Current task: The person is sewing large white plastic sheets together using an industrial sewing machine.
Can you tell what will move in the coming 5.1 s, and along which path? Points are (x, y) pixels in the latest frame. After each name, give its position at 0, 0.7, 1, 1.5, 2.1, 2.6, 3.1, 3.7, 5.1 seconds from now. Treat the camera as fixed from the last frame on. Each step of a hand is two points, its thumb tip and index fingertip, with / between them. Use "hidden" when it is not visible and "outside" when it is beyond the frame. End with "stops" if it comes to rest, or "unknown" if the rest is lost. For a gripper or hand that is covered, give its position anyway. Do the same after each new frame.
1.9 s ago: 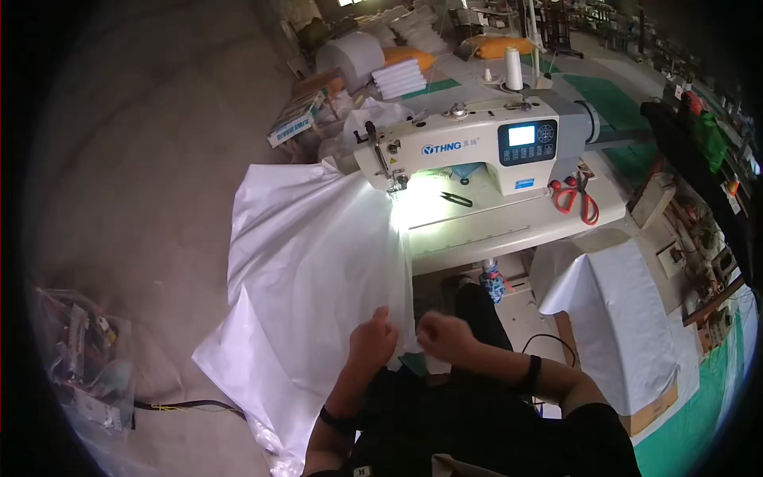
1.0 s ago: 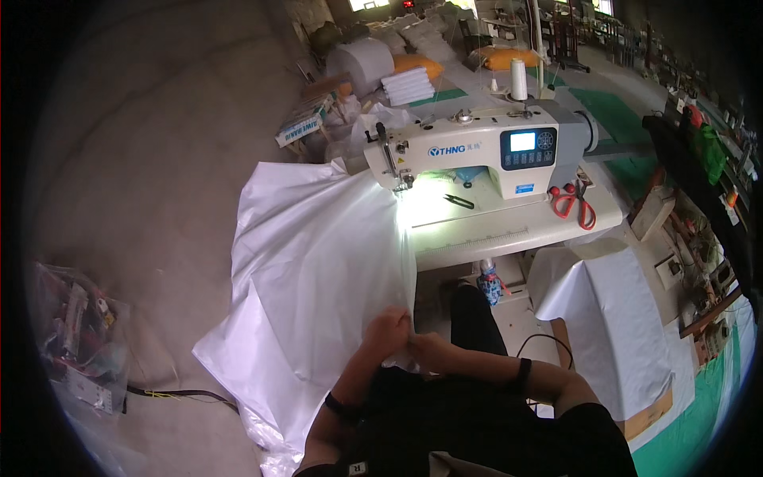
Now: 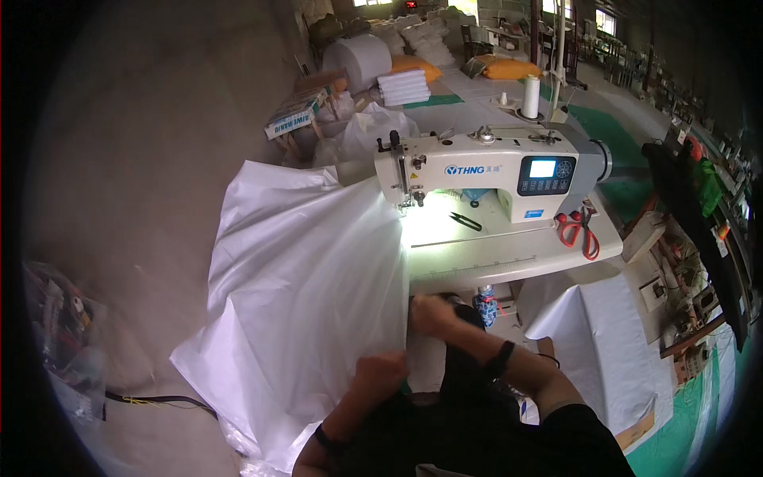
large white plastic sheeting: (304, 298) (305, 291) (307, 287) (302, 274) (301, 257) (293, 276) (295, 284) (301, 288) (303, 294)
left hand: (405, 363)/(399, 362) (417, 330)/(411, 330) (417, 314)/(411, 312) (320, 296)/(306, 281) (308, 250)/(301, 237) (312, 342)/(302, 340) (186, 318)/(188, 325) (184, 313)/(186, 321) (359, 325)/(363, 316)
right hand: (411, 313)/(414, 310) (414, 282)/(419, 260) (415, 279)/(420, 263) (408, 252)/(411, 247) (411, 333)/(406, 324) (412, 330)/(402, 339) (361, 347)/(357, 339) (356, 270)/(344, 264) (384, 322)/(387, 320)

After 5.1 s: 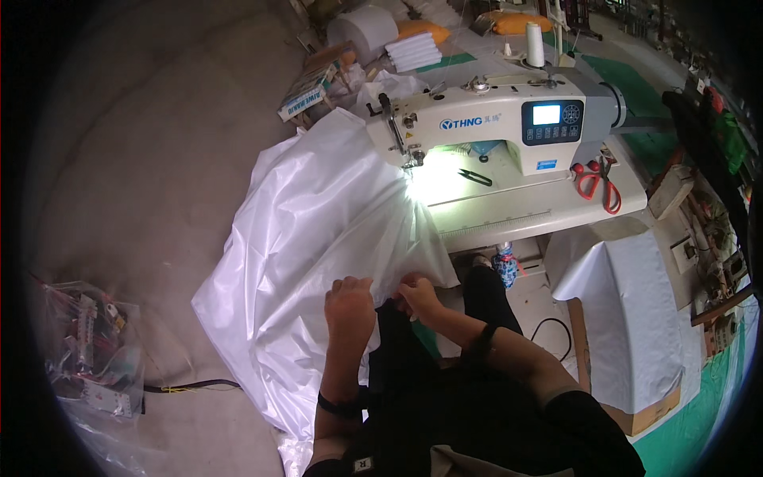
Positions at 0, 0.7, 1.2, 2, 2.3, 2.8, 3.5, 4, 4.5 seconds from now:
large white plastic sheeting: (312, 265) (310, 261) (313, 263) (314, 265) (312, 261) (312, 254) (311, 259) (306, 253) (303, 240)
left hand: (366, 291)/(369, 282) (369, 294)/(368, 294) (399, 287)/(396, 285) (430, 279)/(428, 262) (427, 273)/(429, 278) (415, 283)/(406, 286) (429, 277)/(423, 280) (359, 255)/(349, 245) (348, 222)/(337, 209)
right hand: (397, 287)/(401, 285) (399, 299)/(401, 309) (433, 293)/(428, 294) (440, 284)/(447, 282) (433, 294)/(434, 287) (380, 313)/(381, 310) (420, 222)/(424, 217) (425, 242)/(429, 225) (420, 212)/(421, 211)

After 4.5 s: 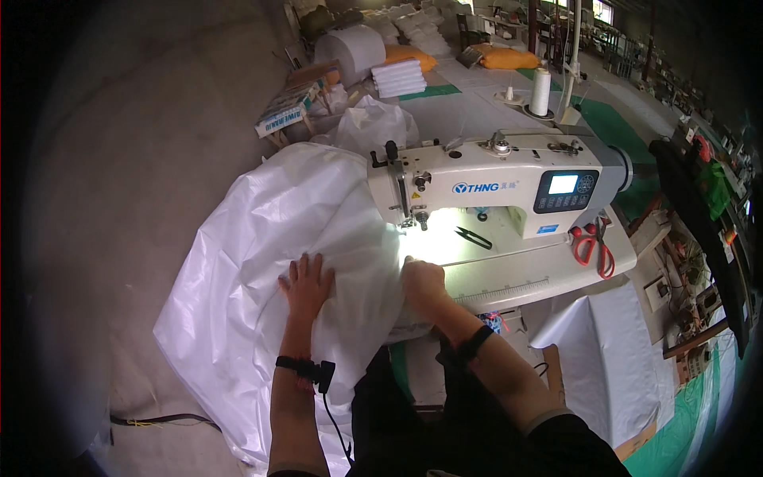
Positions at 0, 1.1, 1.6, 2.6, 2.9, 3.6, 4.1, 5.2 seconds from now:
large white plastic sheeting: (280, 292) (277, 298) (259, 302) (211, 293) (251, 314) (285, 324) (289, 323) (285, 345)
left hand: (330, 274)/(318, 258) (367, 365)/(366, 360) (388, 388)/(394, 382) (158, 366)/(153, 366) (166, 363)/(159, 362) (245, 352)/(234, 342) (302, 350)/(284, 334) (314, 353)/(305, 366)
right hand: (411, 271)/(412, 270) (409, 356)/(415, 350) (314, 361)/(308, 354) (298, 320)/(297, 315) (443, 381)/(438, 380) (422, 383)/(430, 388) (417, 237)/(421, 233) (397, 437)/(390, 440)

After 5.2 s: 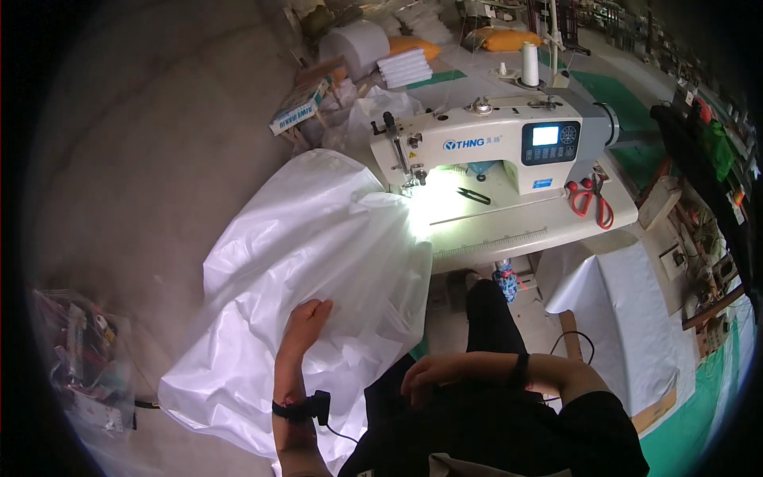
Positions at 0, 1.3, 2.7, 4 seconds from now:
left hand: (330, 304)/(322, 318) (317, 298)/(312, 303) (368, 322)/(369, 317) (384, 302)/(381, 298)
right hand: (409, 387)/(402, 392) (385, 335)/(391, 345) (394, 316)/(407, 313) (373, 279)/(370, 278)

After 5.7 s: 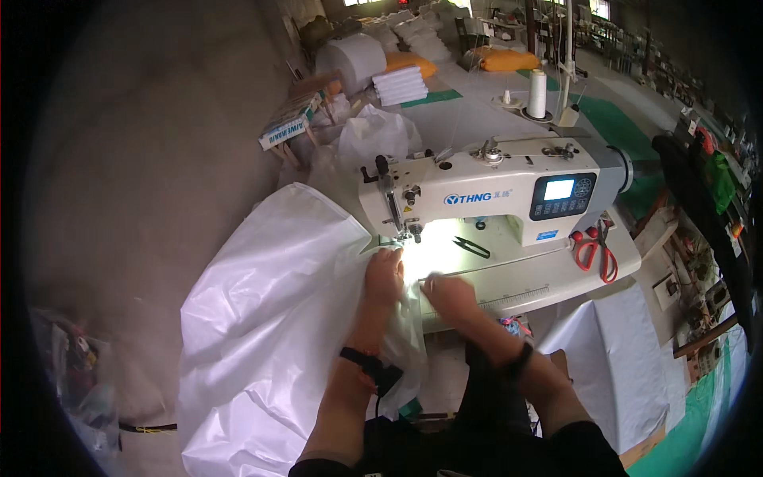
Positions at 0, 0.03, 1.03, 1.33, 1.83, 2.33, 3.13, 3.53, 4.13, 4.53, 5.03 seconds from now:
left hand: (401, 263)/(401, 255) (401, 263)/(401, 254) (408, 268)/(406, 263) (407, 266)/(407, 263) (405, 266)/(406, 261) (404, 264)/(404, 265) (386, 280)/(391, 267) (396, 276)/(402, 267) (405, 273)/(403, 263) (379, 311)/(375, 294) (300, 305)/(288, 292)
right hand: (418, 298)/(428, 295) (418, 279)/(428, 275) (425, 260)/(429, 258) (416, 254)/(426, 252) (412, 273)/(415, 271) (410, 264)/(416, 263) (404, 278)/(408, 274) (419, 314)/(424, 302) (414, 275)/(418, 276) (412, 290)/(412, 290) (412, 317)/(424, 305)

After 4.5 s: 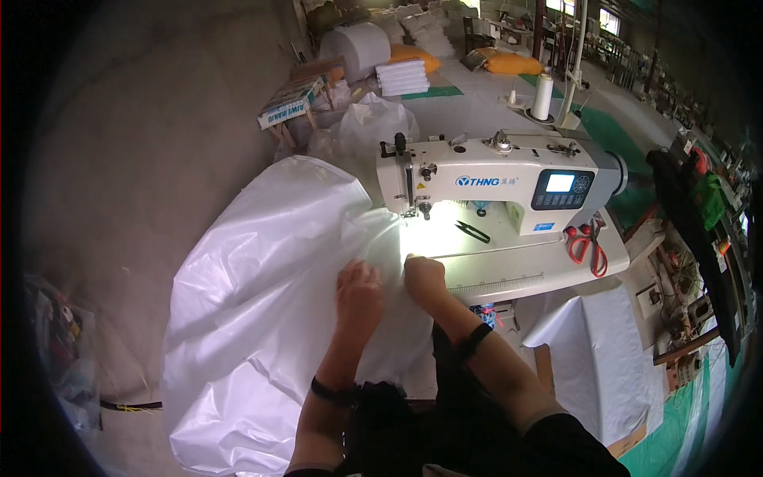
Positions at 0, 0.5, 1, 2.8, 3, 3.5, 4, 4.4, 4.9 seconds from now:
large white plastic sheeting: (284, 308) (277, 296) (282, 286) (278, 359) (284, 346) (288, 340) (296, 338) stops
left hand: (381, 287)/(377, 270) (298, 279)/(286, 265) (328, 322)/(322, 304) (204, 381)/(209, 394) (209, 365)/(207, 370) (335, 374)/(329, 354) (369, 376)/(369, 372) (376, 352)/(368, 342) (385, 354)/(378, 352)
right hand: (412, 269)/(412, 270) (411, 296)/(423, 285) (383, 338)/(387, 333) (342, 387)/(345, 389) (324, 405)/(335, 407) (380, 413)/(379, 397) (381, 367)/(380, 364) (373, 411)/(369, 404) (429, 359)/(428, 353)

